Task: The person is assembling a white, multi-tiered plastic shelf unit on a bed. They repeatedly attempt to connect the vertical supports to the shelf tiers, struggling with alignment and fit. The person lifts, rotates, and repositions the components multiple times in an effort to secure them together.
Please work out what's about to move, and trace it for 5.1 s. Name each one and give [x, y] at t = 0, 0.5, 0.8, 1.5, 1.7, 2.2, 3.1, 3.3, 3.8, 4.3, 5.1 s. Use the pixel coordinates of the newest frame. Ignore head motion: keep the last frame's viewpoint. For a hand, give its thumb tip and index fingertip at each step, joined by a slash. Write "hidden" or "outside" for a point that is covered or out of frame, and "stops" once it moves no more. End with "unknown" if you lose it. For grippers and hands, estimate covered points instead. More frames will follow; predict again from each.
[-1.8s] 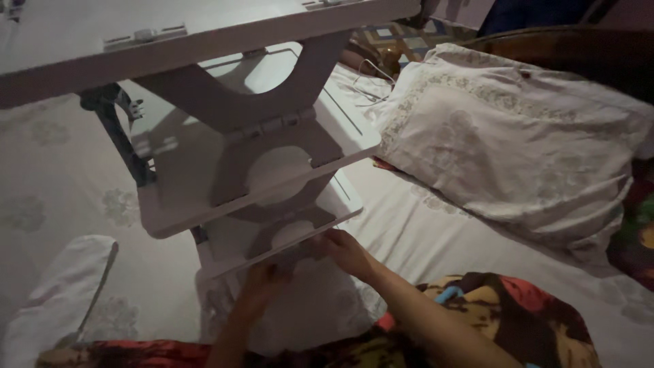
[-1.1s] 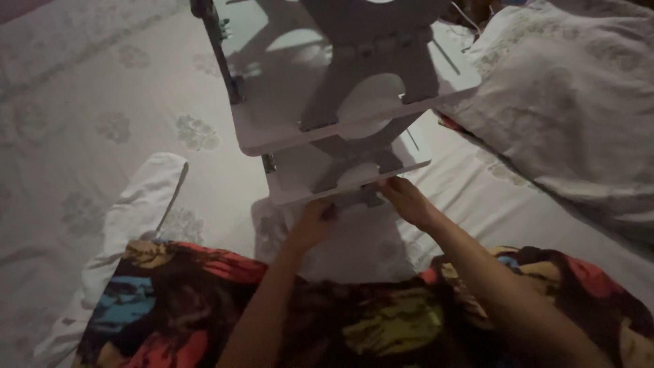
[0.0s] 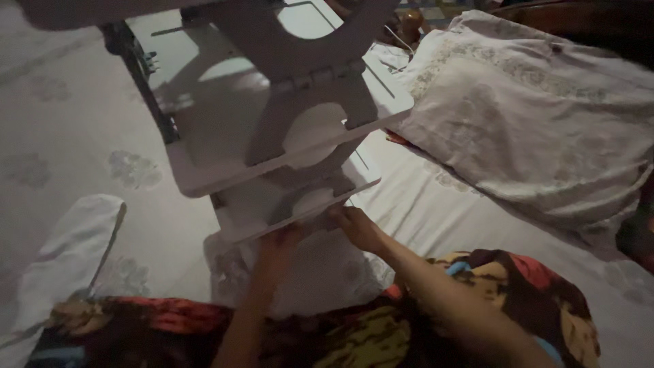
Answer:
white multi-tier plastic shelf unit with gray supports: [286, 133] [288, 140] [267, 135] [298, 145] [283, 132] [278, 109] [244, 100] [238, 93] [246, 114] [249, 131] [289, 115]
left hand: [299, 225]/[299, 227] [287, 236]/[285, 231] [191, 225]/[224, 204] [193, 147]/[208, 153] [189, 194]/[197, 199] [265, 221]/[245, 212] [341, 168]/[324, 164] [355, 131]/[345, 136] [362, 150]/[343, 136] [343, 204]/[338, 176] [282, 232]/[245, 214]
right hand: [335, 213]/[328, 219] [358, 206]/[348, 202] [361, 133]/[344, 139] [316, 246]/[310, 240] [323, 234]/[314, 232] [371, 137]/[370, 147] [375, 185]/[369, 173] [391, 104]/[369, 101] [362, 92]/[347, 116] [360, 98]/[339, 115] [341, 144]/[338, 144]

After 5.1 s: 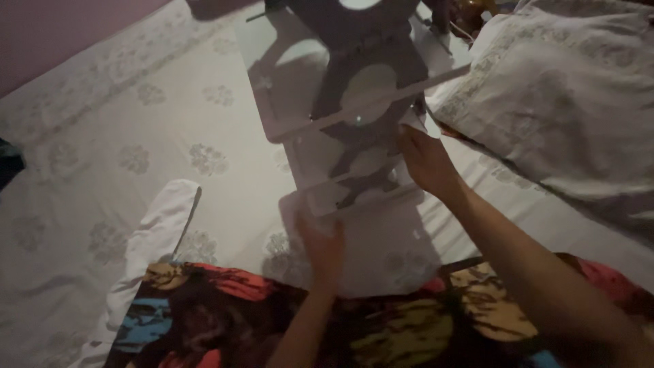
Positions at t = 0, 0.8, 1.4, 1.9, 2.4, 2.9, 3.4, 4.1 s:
white multi-tier plastic shelf unit with gray supports: [353, 107] [354, 99] [347, 108] [338, 112] [353, 118] [342, 127] [348, 136] [346, 126]
left hand: [340, 216]/[308, 197] [361, 193]/[362, 192] [370, 191]/[367, 197] [368, 192]/[364, 188] [378, 197]/[376, 190] [378, 200]/[373, 196] [375, 206]/[372, 202] [368, 203]/[367, 202]
right hand: [401, 133]/[397, 134] [401, 176]/[393, 183] [404, 175]/[393, 177] [405, 171]/[391, 178] [411, 181]/[403, 183] [415, 176]/[406, 179] [416, 180]/[406, 183] [410, 172]/[397, 183]

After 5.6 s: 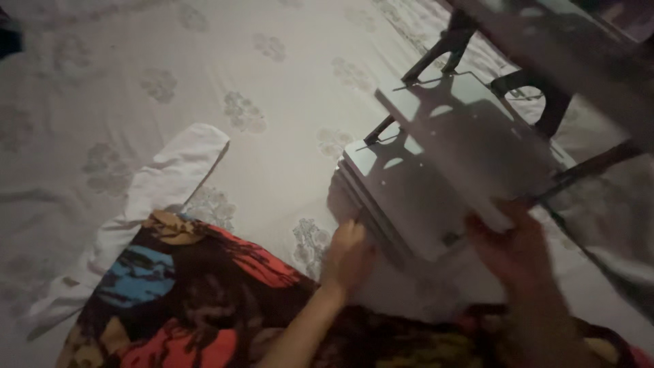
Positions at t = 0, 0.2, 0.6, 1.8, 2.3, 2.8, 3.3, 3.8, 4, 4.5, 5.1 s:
white multi-tier plastic shelf unit with gray supports: [480, 153] [489, 148] [482, 149] [506, 151] [515, 167] [509, 136] [521, 150] [524, 144] [516, 144] [556, 145] [534, 123]
left hand: [371, 249]/[365, 230] [395, 255]/[393, 227] [417, 246]/[417, 230] [441, 225]/[439, 209] [436, 225]/[434, 208] [417, 253]/[416, 235] [440, 249]/[439, 232] [398, 301]/[406, 277] [416, 219]/[418, 210] [478, 183]/[486, 164] [485, 157]/[486, 157]
right hand: [501, 204]/[490, 202] [557, 198]/[540, 188] [563, 193]/[542, 184] [624, 205]/[603, 193] [638, 220]/[608, 202] [601, 202]/[589, 196] [613, 242]/[620, 233] [631, 228]/[629, 207] outside/[624, 197] outside/[632, 177] [592, 220]/[556, 213]

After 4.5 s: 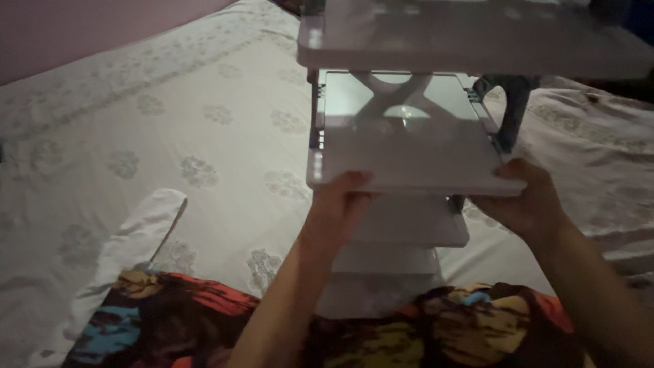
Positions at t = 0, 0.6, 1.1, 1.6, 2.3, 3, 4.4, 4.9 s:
white multi-tier plastic shelf unit with gray supports: [414, 143] [393, 131] [403, 127] [402, 141] [392, 157] [406, 152] [398, 165] [382, 174]
left hand: [363, 181]/[369, 166] [367, 161]/[370, 161] [409, 172]/[412, 170] [430, 188]/[418, 170] [353, 232]/[351, 237] [380, 244]/[385, 240] [314, 216]/[334, 211] [315, 219]/[320, 206]
right hand: [501, 170]/[480, 157] [468, 195]/[446, 196] [395, 221]/[386, 221] [408, 220]/[399, 207] [443, 206]/[435, 196] [451, 194]/[437, 191] [450, 180]/[435, 171] [418, 224]/[414, 211]

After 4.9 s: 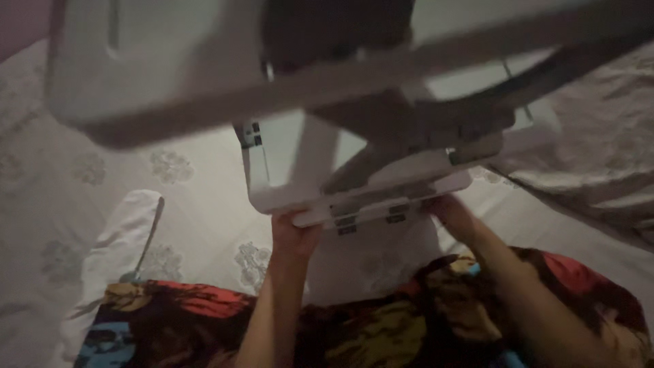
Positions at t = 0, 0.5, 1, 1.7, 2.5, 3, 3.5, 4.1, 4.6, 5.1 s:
white multi-tier plastic shelf unit with gray supports: [373, 138] [366, 121] [318, 107] [326, 103] [354, 115] [353, 120] [327, 145] [330, 117] [331, 108] [317, 110]
left hand: [301, 203]/[305, 187] [304, 210]/[305, 205] [314, 226]/[307, 224] [309, 219]/[307, 213] [330, 219]/[335, 220] [253, 167]/[282, 167] [255, 192]/[276, 184] [292, 208]/[297, 192] [282, 191]/[289, 177] [292, 203]/[303, 191]
right hand: [419, 191]/[413, 174] [409, 197]/[402, 207] [411, 190]/[399, 199] [415, 186]/[389, 186] [442, 136]/[422, 135] [440, 131]/[425, 128] [425, 99]/[413, 102] [395, 210]/[390, 199] [373, 198]/[362, 208] [377, 208]/[368, 208]

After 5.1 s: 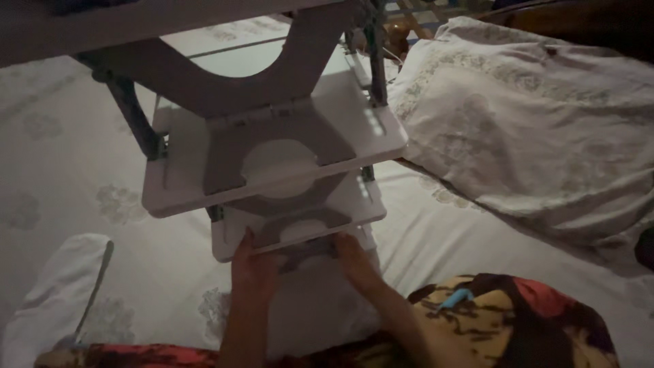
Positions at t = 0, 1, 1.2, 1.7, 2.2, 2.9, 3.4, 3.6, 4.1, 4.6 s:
white multi-tier plastic shelf unit with gray supports: [276, 148] [280, 146] [275, 143] [296, 151] [288, 134] [298, 167] [286, 160] [300, 163] [297, 155] [304, 166]
left hand: [247, 238]/[260, 226] [261, 244]/[269, 227] [265, 243]/[267, 230] [185, 206]/[195, 206] [195, 205]/[213, 189] [232, 227]/[244, 223] [226, 217]/[240, 208] [208, 214]/[235, 200] [230, 231]/[245, 219] [240, 242]/[251, 231]
right hand: [340, 241]/[332, 241] [348, 228]/[335, 235] [382, 208]/[358, 203] [386, 199]/[368, 205] [380, 186]/[365, 189] [413, 178]/[401, 190] [300, 261]/[302, 251] [305, 248]/[303, 246] [320, 247]/[318, 242] [325, 255]/[324, 265]

